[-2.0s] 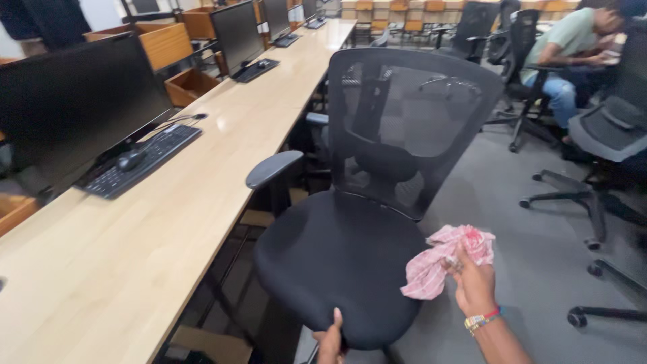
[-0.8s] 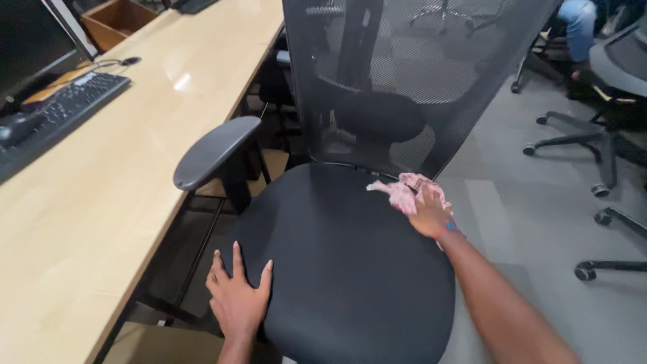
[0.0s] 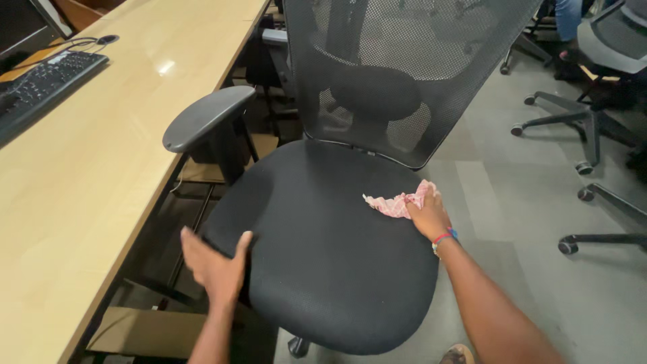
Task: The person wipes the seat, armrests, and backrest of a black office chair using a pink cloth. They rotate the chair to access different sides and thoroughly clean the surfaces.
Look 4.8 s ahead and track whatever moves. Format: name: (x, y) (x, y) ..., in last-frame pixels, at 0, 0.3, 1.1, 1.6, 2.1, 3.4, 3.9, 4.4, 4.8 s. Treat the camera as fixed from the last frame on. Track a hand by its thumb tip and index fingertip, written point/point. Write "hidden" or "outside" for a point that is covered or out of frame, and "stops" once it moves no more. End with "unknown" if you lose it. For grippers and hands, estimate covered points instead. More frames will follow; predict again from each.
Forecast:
pink cloth: (406, 203) (407, 200) (402, 195) (403, 203) (413, 228) (399, 195) (235, 173) (258, 215) (340, 243)
black mesh-back office chair: (349, 170) (345, 167) (347, 166) (346, 163) (354, 159) (339, 154) (340, 152) (342, 157) (339, 160)
left hand: (251, 239)/(188, 237) (263, 280)/(210, 286) (277, 290)/(239, 281) (279, 269)/(243, 272) (285, 275)/(260, 268) (274, 267)/(248, 264) (253, 266)/(259, 264) (258, 267)/(271, 265) (253, 263)/(272, 264)
right hand: (408, 201)/(431, 185) (414, 200)/(421, 181) (405, 182)/(421, 183) (411, 208)/(431, 202) (403, 239)/(427, 217) (379, 177)/(386, 174) (220, 212)/(218, 192) (235, 258)/(225, 231) (373, 270)/(360, 244)

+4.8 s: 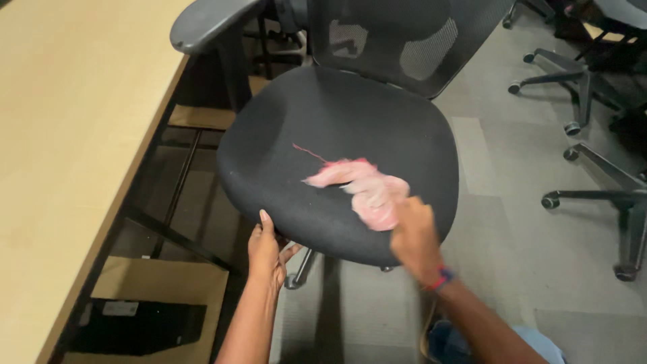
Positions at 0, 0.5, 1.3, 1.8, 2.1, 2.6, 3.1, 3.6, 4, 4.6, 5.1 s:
pink cloth: (366, 187) (398, 198) (440, 137) (462, 216) (408, 258) (462, 226) (445, 221) (334, 186) (280, 116) (341, 212) (432, 156)
black mesh-back office chair: (362, 97) (357, 97) (355, 93) (359, 101) (362, 98) (355, 95) (346, 81) (338, 79) (341, 79) (347, 87) (349, 86)
left hand: (261, 210)/(279, 213) (285, 209)/(269, 209) (306, 224)/(273, 229) (307, 226)/(275, 225) (308, 223)/(276, 219) (265, 201)/(258, 200) (309, 213)/(299, 216) (301, 214)/(284, 202) (301, 209)/(292, 200) (262, 213)/(286, 207) (272, 207)/(288, 205)
right hand: (402, 218)/(390, 188) (390, 241)/(382, 214) (430, 140)/(442, 123) (460, 206)/(455, 203) (423, 241)/(418, 239) (456, 217)/(452, 219) (438, 213)/(443, 212) (349, 212)/(357, 190) (260, 133)/(262, 124) (353, 253)/(331, 231) (405, 157)/(408, 156)

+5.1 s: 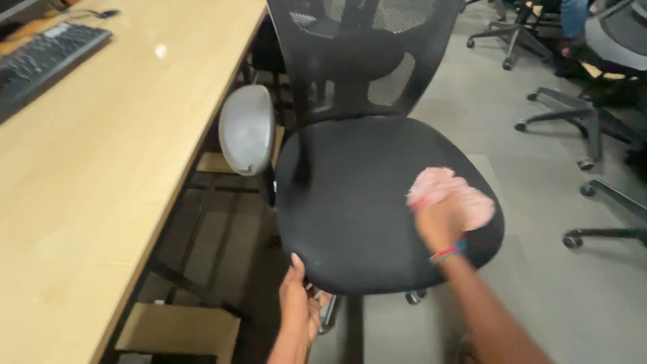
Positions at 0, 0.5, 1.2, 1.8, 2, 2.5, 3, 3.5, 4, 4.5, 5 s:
pink cloth: (448, 195) (351, 269) (371, 296) (430, 222) (390, 218) (462, 179) (475, 279) (407, 281) (463, 227) (475, 255) (439, 276)
black mesh-back office chair: (362, 133) (362, 131) (359, 133) (352, 132) (351, 130) (362, 125) (402, 154) (447, 182) (457, 172) (469, 201) (484, 215)
left hand: (292, 254)/(307, 250) (272, 252)/(294, 250) (318, 252)/(288, 242) (335, 260)/(293, 248) (339, 260)/(292, 245) (318, 254)/(283, 241) (266, 240)/(246, 226) (323, 208)/(289, 187) (333, 248)/(262, 257) (326, 272)/(258, 260) (336, 245)/(316, 218)
right hand: (421, 197)/(423, 196) (358, 306)/(352, 273) (396, 278)/(379, 263) (434, 218)/(433, 207) (403, 229)/(403, 205) (458, 172)/(454, 176) (508, 247)/(492, 253) (416, 253)/(414, 222) (446, 233)/(460, 196) (461, 259)/(482, 225) (423, 281)/(408, 249)

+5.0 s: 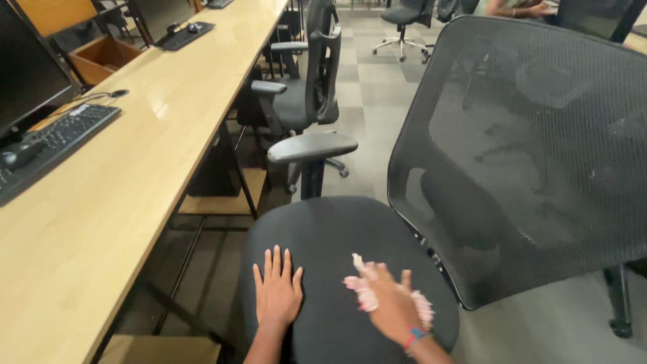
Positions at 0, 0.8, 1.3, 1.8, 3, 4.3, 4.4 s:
pink cloth: (379, 293) (416, 281) (380, 304) (415, 263) (263, 248) (339, 244) (333, 240)
black mesh-back office chair: (414, 243) (423, 248) (432, 263) (427, 271) (414, 251) (424, 265) (421, 266)
left hand: (299, 271)/(284, 250) (313, 284)/(292, 256) (298, 284)/(290, 260) (296, 286)/(280, 264) (275, 289)/(262, 276) (279, 280)/(263, 268) (279, 278)/(262, 267)
right hand: (367, 298)/(356, 272) (402, 288)/(422, 258) (333, 292)/(339, 270) (408, 281)/(404, 255) (277, 253)/(261, 237) (305, 277)/(302, 257) (317, 276)/(312, 253)

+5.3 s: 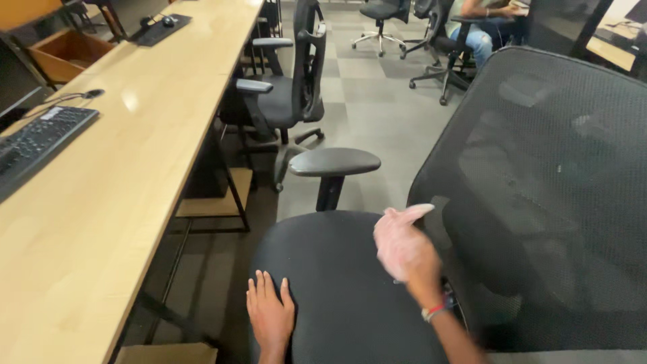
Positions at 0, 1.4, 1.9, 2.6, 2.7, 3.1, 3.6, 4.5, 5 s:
pink cloth: (399, 241) (314, 219) (403, 229) (331, 321) (352, 321) (346, 274) (303, 243) (315, 155) (309, 160)
black mesh-back office chair: (425, 269) (419, 256) (414, 260) (420, 263) (420, 260) (420, 259) (418, 253) (412, 245) (416, 242)
left hand: (284, 281)/(263, 272) (278, 281)/(265, 270) (276, 280)/(265, 269) (281, 282)/(260, 270) (284, 286)/(256, 278) (289, 292)/(262, 281) (285, 294)/(261, 282) stops
right hand: (402, 247)/(398, 231) (306, 230)/(306, 239) (421, 251)/(416, 233) (342, 361)/(325, 340) (383, 349)/(356, 342) (353, 301)/(344, 293) (343, 268)/(336, 255) (284, 173)/(288, 171) (305, 176)/(298, 166)

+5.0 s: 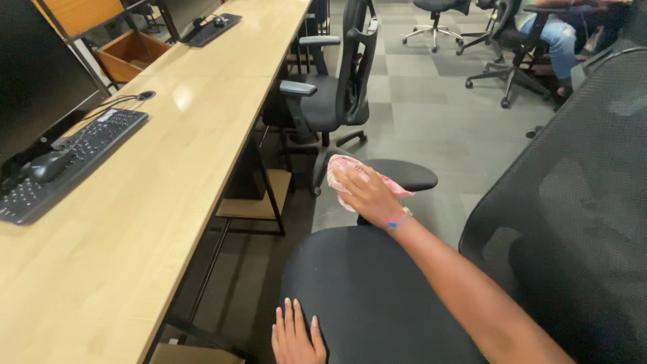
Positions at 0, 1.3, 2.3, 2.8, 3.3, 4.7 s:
pink cloth: (354, 180) (371, 238) (435, 328) (428, 314) (424, 311) (283, 212)
black mesh-back office chair: (470, 281) (468, 284) (462, 293) (455, 273) (430, 273) (400, 282)
left hand: (313, 320)/(293, 302) (312, 320)/(291, 303) (329, 336)/(260, 329) (326, 274)/(287, 256) (317, 326)/(269, 301) (236, 259)/(246, 273)
right hand: (349, 197)/(341, 185) (382, 266)/(385, 242) (445, 361)/(445, 330) (423, 342)/(428, 311) (431, 343)/(431, 311) (280, 213)/(296, 207)

